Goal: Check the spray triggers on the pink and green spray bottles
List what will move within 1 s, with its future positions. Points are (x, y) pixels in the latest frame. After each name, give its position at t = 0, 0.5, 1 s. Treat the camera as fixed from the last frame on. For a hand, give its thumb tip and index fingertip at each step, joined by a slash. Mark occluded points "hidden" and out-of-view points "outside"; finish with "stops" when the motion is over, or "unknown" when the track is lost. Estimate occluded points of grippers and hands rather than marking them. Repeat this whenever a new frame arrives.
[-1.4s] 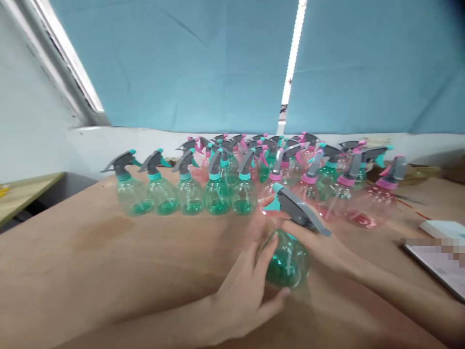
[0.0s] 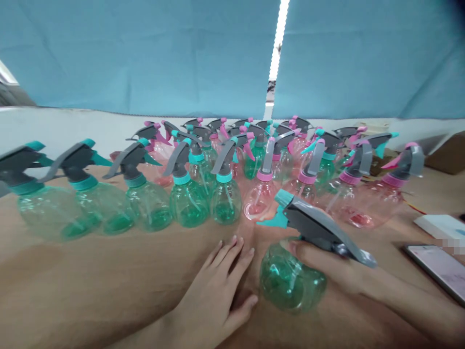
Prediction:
right hand: (286, 249)/(303, 259) (275, 238)/(258, 229) (275, 240)/(256, 217)

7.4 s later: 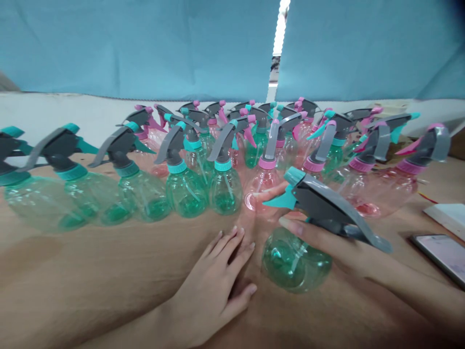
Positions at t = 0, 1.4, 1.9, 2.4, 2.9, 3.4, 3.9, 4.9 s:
right hand: (278, 220)/(268, 218) (281, 221)/(264, 203) (287, 229)/(280, 219) (284, 222)/(274, 218) (280, 221)/(262, 199) stops

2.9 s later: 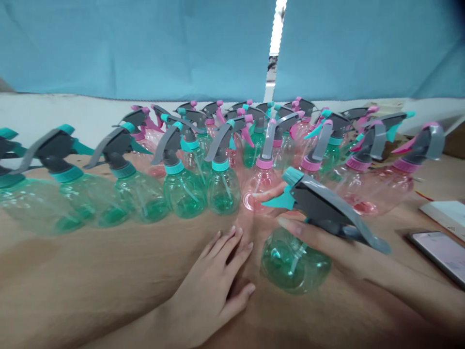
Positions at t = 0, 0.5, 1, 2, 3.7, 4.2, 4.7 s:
green spray bottle with grey and teal trigger: (299, 244) (298, 244) (299, 245) hidden outside outside hidden

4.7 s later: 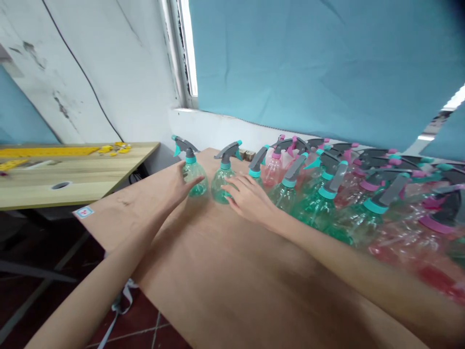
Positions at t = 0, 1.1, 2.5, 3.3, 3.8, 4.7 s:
green spray bottle with grey and teal trigger: hidden (214, 173) (224, 177) (226, 171) stops
green spray bottle with grey and teal trigger: (224, 179) (224, 179) (250, 186) (296, 265) (462, 337) outside
right hand: (229, 196)/(222, 190) (253, 199)/(244, 183) (245, 179)/(256, 168) (311, 285)/(338, 271) outside/(450, 252) outside

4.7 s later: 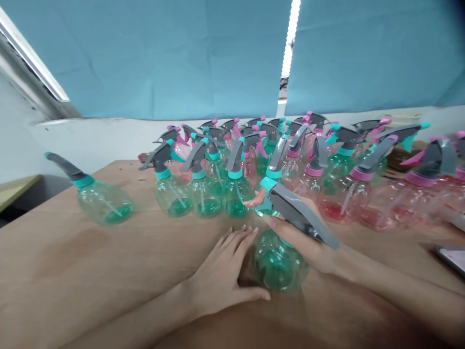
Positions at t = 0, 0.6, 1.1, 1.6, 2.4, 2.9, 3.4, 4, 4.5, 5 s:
green spray bottle with grey and teal trigger: (282, 247) (287, 247) stops
left hand: (273, 303)/(262, 231) (270, 295)/(263, 240) (268, 291)/(264, 243) (268, 288)/(267, 242) (269, 289)/(262, 244) (268, 290)/(261, 244) (269, 290)/(262, 243) (264, 284)/(262, 245) stops
right hand: (268, 220)/(262, 217) (266, 217)/(272, 228) (266, 222)/(257, 216) (265, 223)/(253, 210) (269, 224)/(253, 209) (269, 227)/(253, 208) (270, 226)/(260, 219) (271, 223)/(270, 222) (269, 224)/(254, 203) (265, 228)/(255, 204)

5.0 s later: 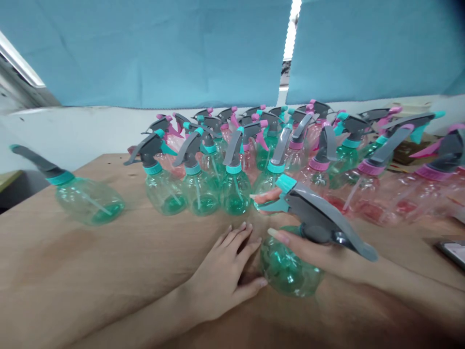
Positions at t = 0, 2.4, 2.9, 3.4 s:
right hand: (268, 231)/(256, 203) (286, 236)/(265, 213) (279, 234)/(258, 204) (277, 231)/(256, 202)

